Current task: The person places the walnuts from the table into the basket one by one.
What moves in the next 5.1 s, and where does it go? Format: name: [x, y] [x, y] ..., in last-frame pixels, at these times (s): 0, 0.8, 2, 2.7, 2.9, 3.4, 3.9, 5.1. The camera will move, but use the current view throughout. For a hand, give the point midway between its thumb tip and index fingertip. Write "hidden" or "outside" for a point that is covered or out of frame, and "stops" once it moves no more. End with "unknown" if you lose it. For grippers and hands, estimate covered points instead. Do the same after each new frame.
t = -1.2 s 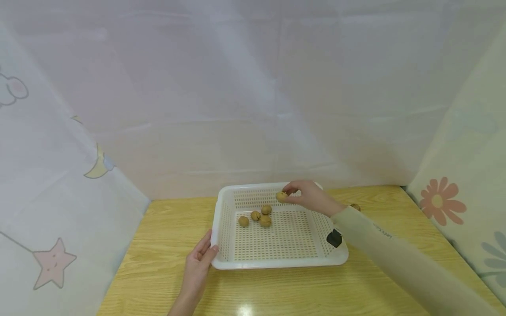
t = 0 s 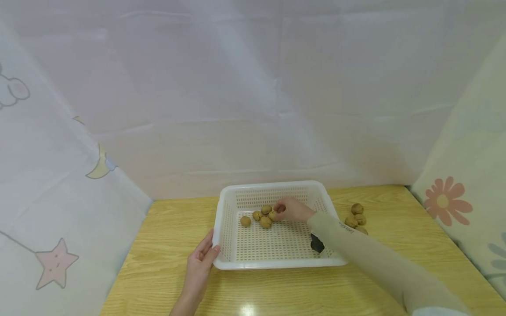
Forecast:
brown walnut: [357, 209] [357, 209] [357, 209] [357, 209] [357, 209] [355, 209] [353, 208] [337, 206]
right hand: [279, 216] [300, 202] [366, 205] [366, 207] [366, 208] [364, 209] [362, 209] [344, 206]

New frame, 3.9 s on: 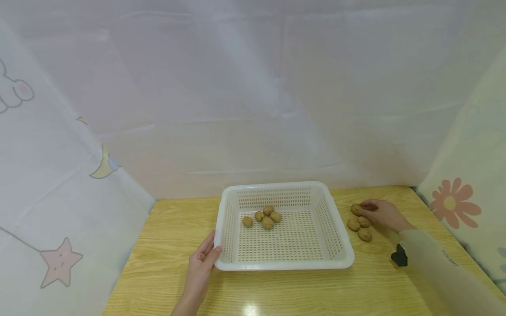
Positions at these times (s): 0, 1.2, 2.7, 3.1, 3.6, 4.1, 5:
brown walnut: [357, 209] [340, 207] [280, 209] [281, 208] [276, 213] stops
right hand: [366, 210] [348, 208] [287, 209] [287, 207] [283, 214] [291, 205] [340, 208]

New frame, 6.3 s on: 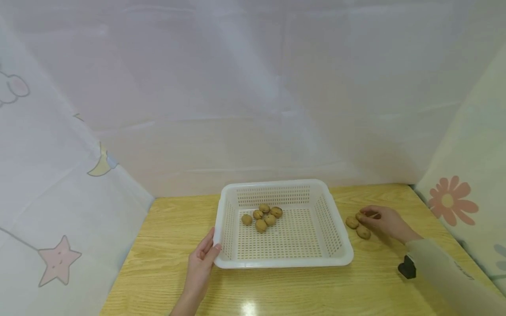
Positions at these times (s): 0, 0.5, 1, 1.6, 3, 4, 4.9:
brown walnut: [361, 217] [362, 213] [355, 208] [329, 202] [281, 219] stops
right hand: [366, 217] [368, 213] [362, 208] [334, 204] [285, 220] [289, 207] [343, 210]

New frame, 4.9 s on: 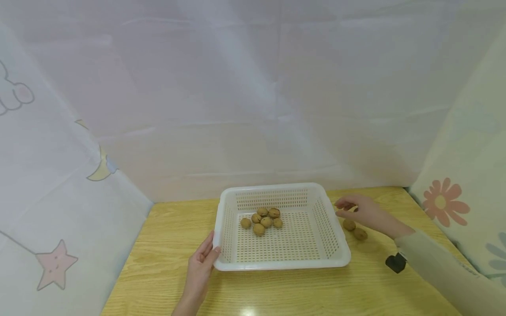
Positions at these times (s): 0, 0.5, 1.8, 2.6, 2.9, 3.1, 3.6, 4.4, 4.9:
brown walnut: [360, 234] [360, 233] [360, 234] [391, 276] [391, 276] [391, 276] [388, 273] [371, 241] [340, 211]
right hand: [341, 212] [366, 230] [368, 234] [378, 264] [392, 270] [397, 270] [398, 272] [381, 241] [348, 213]

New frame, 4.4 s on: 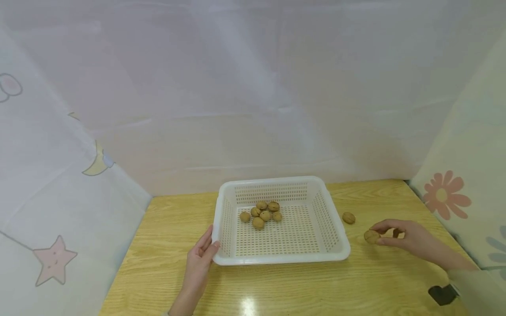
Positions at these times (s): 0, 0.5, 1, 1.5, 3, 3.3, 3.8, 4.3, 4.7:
brown walnut: [372, 236] [341, 207] [306, 195] [288, 202] [285, 208] stops
right hand: [381, 236] [349, 208] [312, 196] [292, 202] [322, 197] [345, 200] [357, 212] [354, 218] [354, 219]

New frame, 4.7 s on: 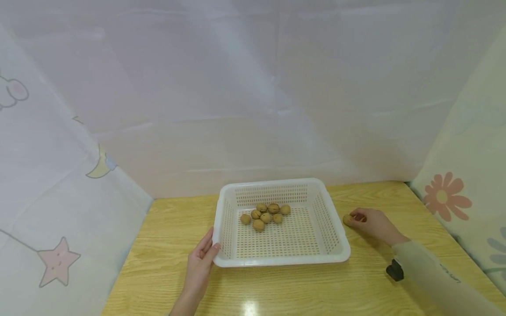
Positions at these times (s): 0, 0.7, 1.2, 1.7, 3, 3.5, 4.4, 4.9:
brown walnut: [349, 219] [347, 208] [334, 197] [308, 196] [284, 217] stops
right hand: [354, 221] [353, 210] [339, 197] [315, 198] [290, 220] [290, 218] [349, 208] [360, 218]

